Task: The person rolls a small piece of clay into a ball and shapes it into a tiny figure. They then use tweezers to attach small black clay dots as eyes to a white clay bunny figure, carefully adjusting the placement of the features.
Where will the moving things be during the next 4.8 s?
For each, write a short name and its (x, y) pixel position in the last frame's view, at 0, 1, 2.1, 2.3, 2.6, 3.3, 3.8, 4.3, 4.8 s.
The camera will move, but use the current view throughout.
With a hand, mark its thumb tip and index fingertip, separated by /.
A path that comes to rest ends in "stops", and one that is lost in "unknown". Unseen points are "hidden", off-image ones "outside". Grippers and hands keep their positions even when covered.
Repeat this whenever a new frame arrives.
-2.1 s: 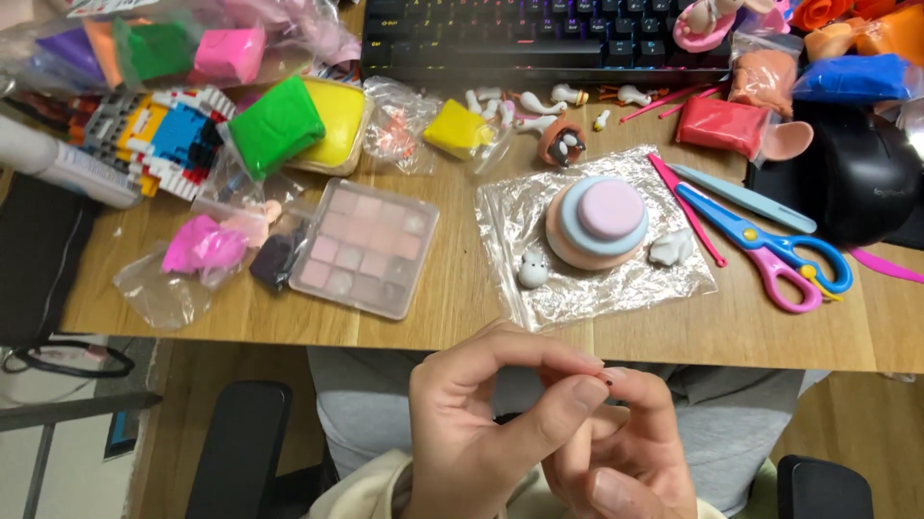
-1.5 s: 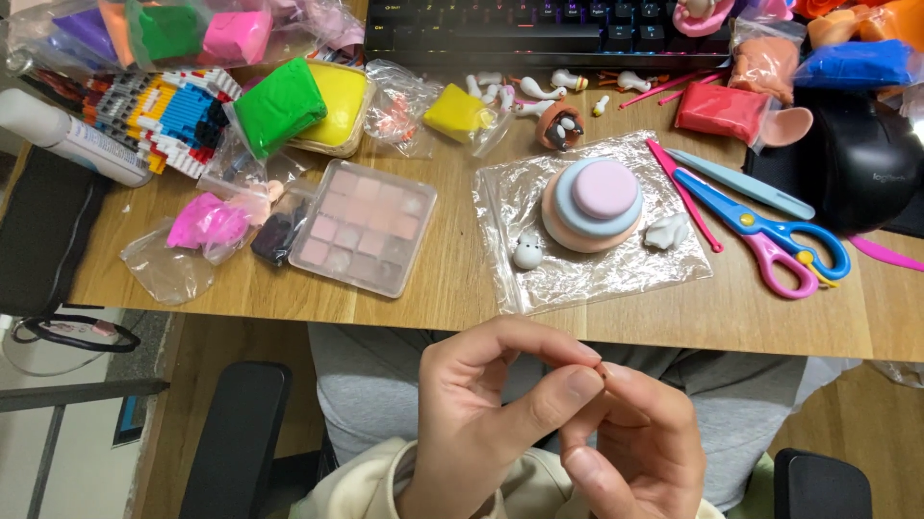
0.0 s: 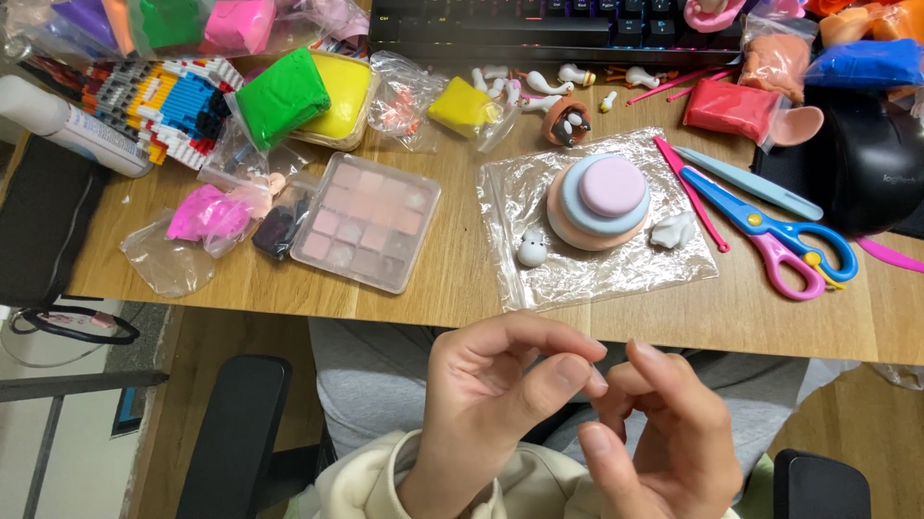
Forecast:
left hand: (583, 361)/(593, 357) (588, 338)/(587, 346) (604, 377)/(612, 389) (602, 378)/(606, 386) (600, 376)/(601, 388) (602, 391)/(605, 402) stops
right hand: (589, 429)/(641, 351) (620, 346)/(609, 327) (631, 386)/(623, 369) (624, 391)/(622, 371) (611, 385)/(614, 368) (618, 396)/(622, 386) stops

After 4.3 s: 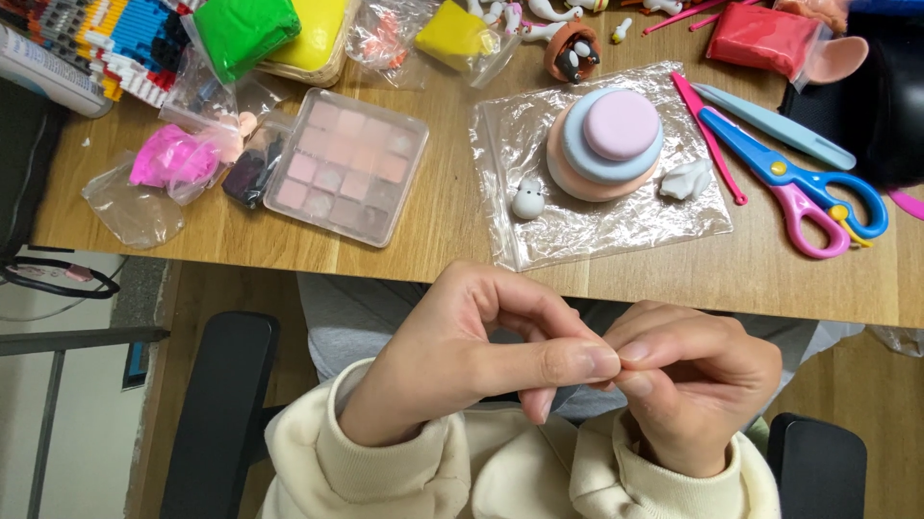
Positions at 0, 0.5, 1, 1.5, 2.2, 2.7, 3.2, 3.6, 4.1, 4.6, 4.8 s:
tiny black clay dot: hidden hidden hidden hidden hidden hidden (610, 294) (623, 321) (629, 346) hidden hidden
left hand: (612, 360)/(609, 373) (609, 357)/(609, 367) (611, 355)/(610, 366) (604, 348)/(611, 360) (597, 325)/(601, 327) (566, 262)/(568, 266) (591, 311)/(605, 300) (608, 334)/(619, 324) (615, 346)/(620, 351) (608, 350)/(618, 360) (603, 348)/(618, 356)
right hand: (624, 368)/(628, 355) (626, 367)/(629, 352) (625, 363)/(632, 348) (621, 357)/(629, 341) (625, 346)/(660, 317) (636, 338)/(673, 309) (666, 339)/(679, 306) (661, 346)/(659, 305) (641, 358)/(644, 329) (633, 362)/(641, 349) (623, 357)/(632, 344)

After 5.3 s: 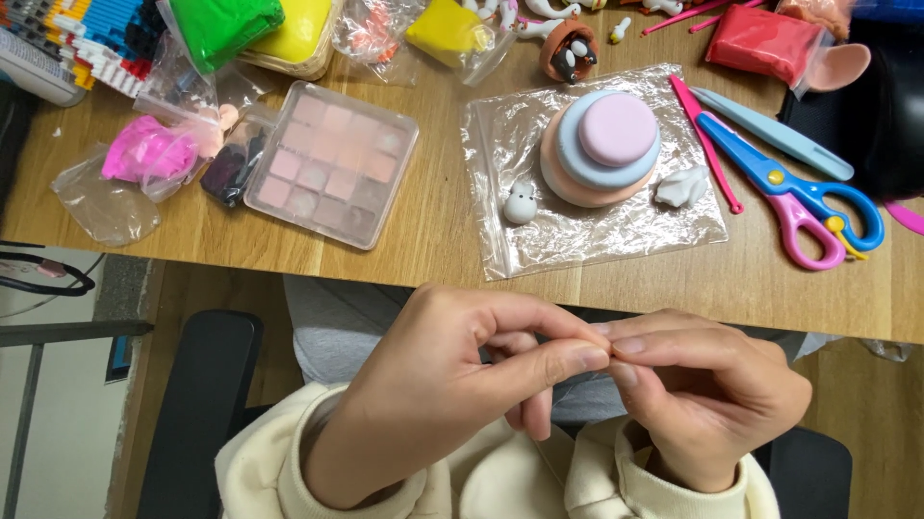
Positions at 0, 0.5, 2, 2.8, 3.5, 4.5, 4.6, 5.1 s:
left hand: (599, 353)/(613, 358) (601, 350)/(616, 344) (605, 352)/(623, 334) (605, 356)/(618, 344) (605, 356)/(617, 349) (605, 352)/(610, 352) (601, 350)/(609, 351) (592, 338)/(603, 340)
right hand: (614, 359)/(630, 349) (627, 346)/(637, 338) (634, 324)/(650, 320) (626, 329)/(643, 326) (630, 331)/(643, 329) (621, 347)/(639, 319) (618, 349)/(637, 321) (605, 344)/(618, 310)

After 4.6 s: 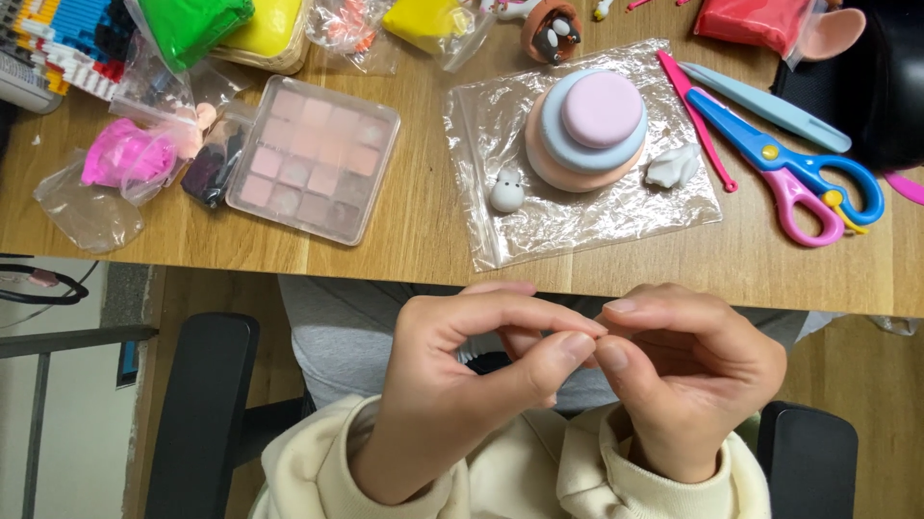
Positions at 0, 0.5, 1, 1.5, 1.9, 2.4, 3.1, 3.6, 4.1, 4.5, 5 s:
tiny black clay dot: hidden hidden (591, 346) (586, 338) hidden hidden (585, 321) (577, 341) (587, 336) (594, 331) (587, 353)
left hand: (585, 341)/(594, 342) (577, 330)/(589, 331) (582, 334)/(590, 346) (572, 343)/(585, 343) (569, 326)/(566, 339) (570, 316)/(574, 314) (567, 327)/(580, 334) (564, 333)/(573, 361) (558, 332)/(580, 337) (571, 331)/(594, 339) (570, 350)/(579, 378)
right hand: (607, 339)/(627, 309) (592, 334)/(606, 299) (601, 341)/(592, 297) (640, 345)/(588, 287) (649, 341)/(587, 279) (646, 339)/(593, 282) (606, 321)/(601, 304) (602, 348)/(596, 320) (602, 344)/(609, 304) (625, 346)/(623, 301) (597, 361)/(600, 328)

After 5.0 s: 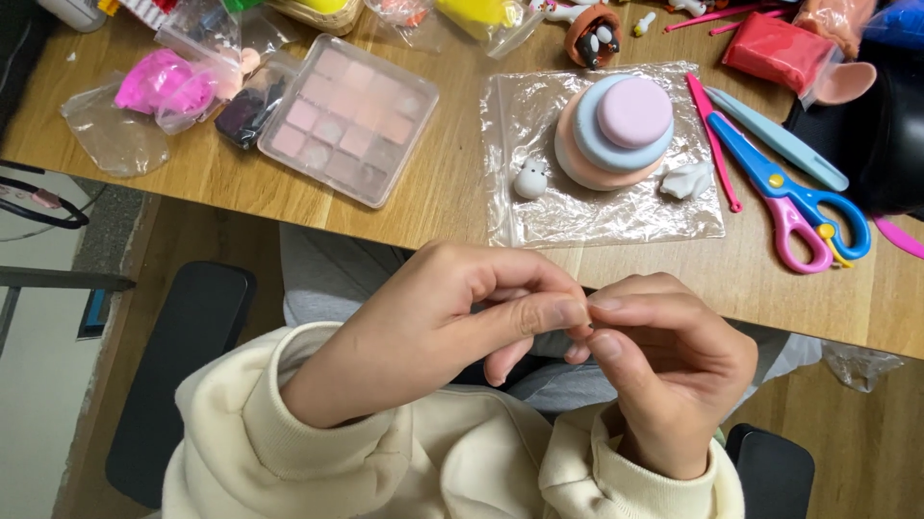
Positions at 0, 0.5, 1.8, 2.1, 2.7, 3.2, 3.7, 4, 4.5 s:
left hand: (581, 311)/(582, 343) (585, 304)/(585, 342) (591, 308)/(595, 325) (586, 305)/(597, 320) (551, 285)/(558, 295) (540, 278)/(549, 282) (545, 280)/(553, 280) stops
right hand: (596, 336)/(602, 308) (599, 336)/(605, 321) (604, 321)/(618, 319) (600, 317)/(617, 319) (568, 307)/(586, 296) (561, 296)/(576, 291) (566, 294)/(576, 280) stops

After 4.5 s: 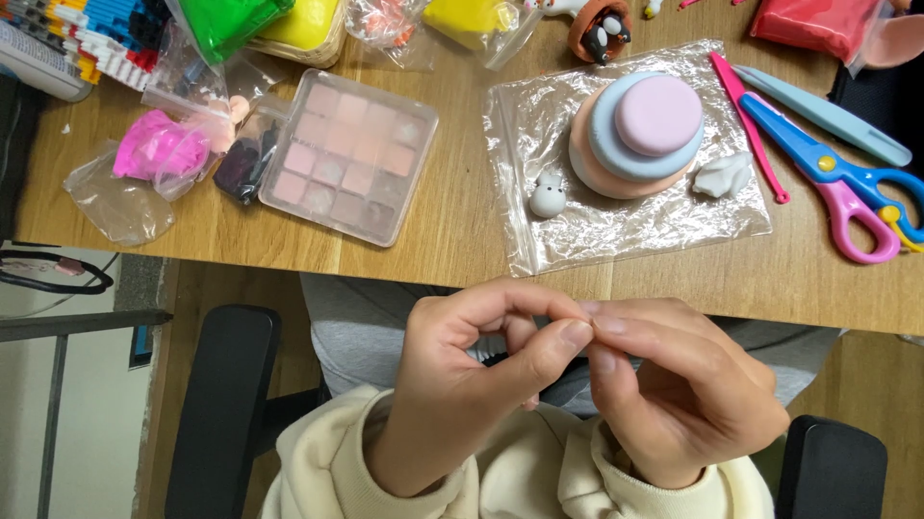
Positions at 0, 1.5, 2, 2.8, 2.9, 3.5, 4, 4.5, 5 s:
tiny black clay dot: hidden (614, 338) (581, 358) hidden hidden hidden hidden hidden (615, 296)
left hand: (580, 329)/(588, 324) (598, 346)/(600, 339) (585, 364)/(576, 362) (592, 320)/(617, 312) (594, 320)/(618, 316) (599, 316)/(607, 318) (594, 313)/(603, 315) (589, 322)/(598, 327) (575, 310)/(614, 300)
right hand: (599, 339)/(606, 321) (636, 349)/(630, 325) (685, 363)/(650, 315) (684, 348)/(660, 306) (667, 337)/(657, 306) (668, 337)/(653, 305) (667, 337)/(655, 304) (667, 343)/(653, 310) (642, 309)/(650, 301)

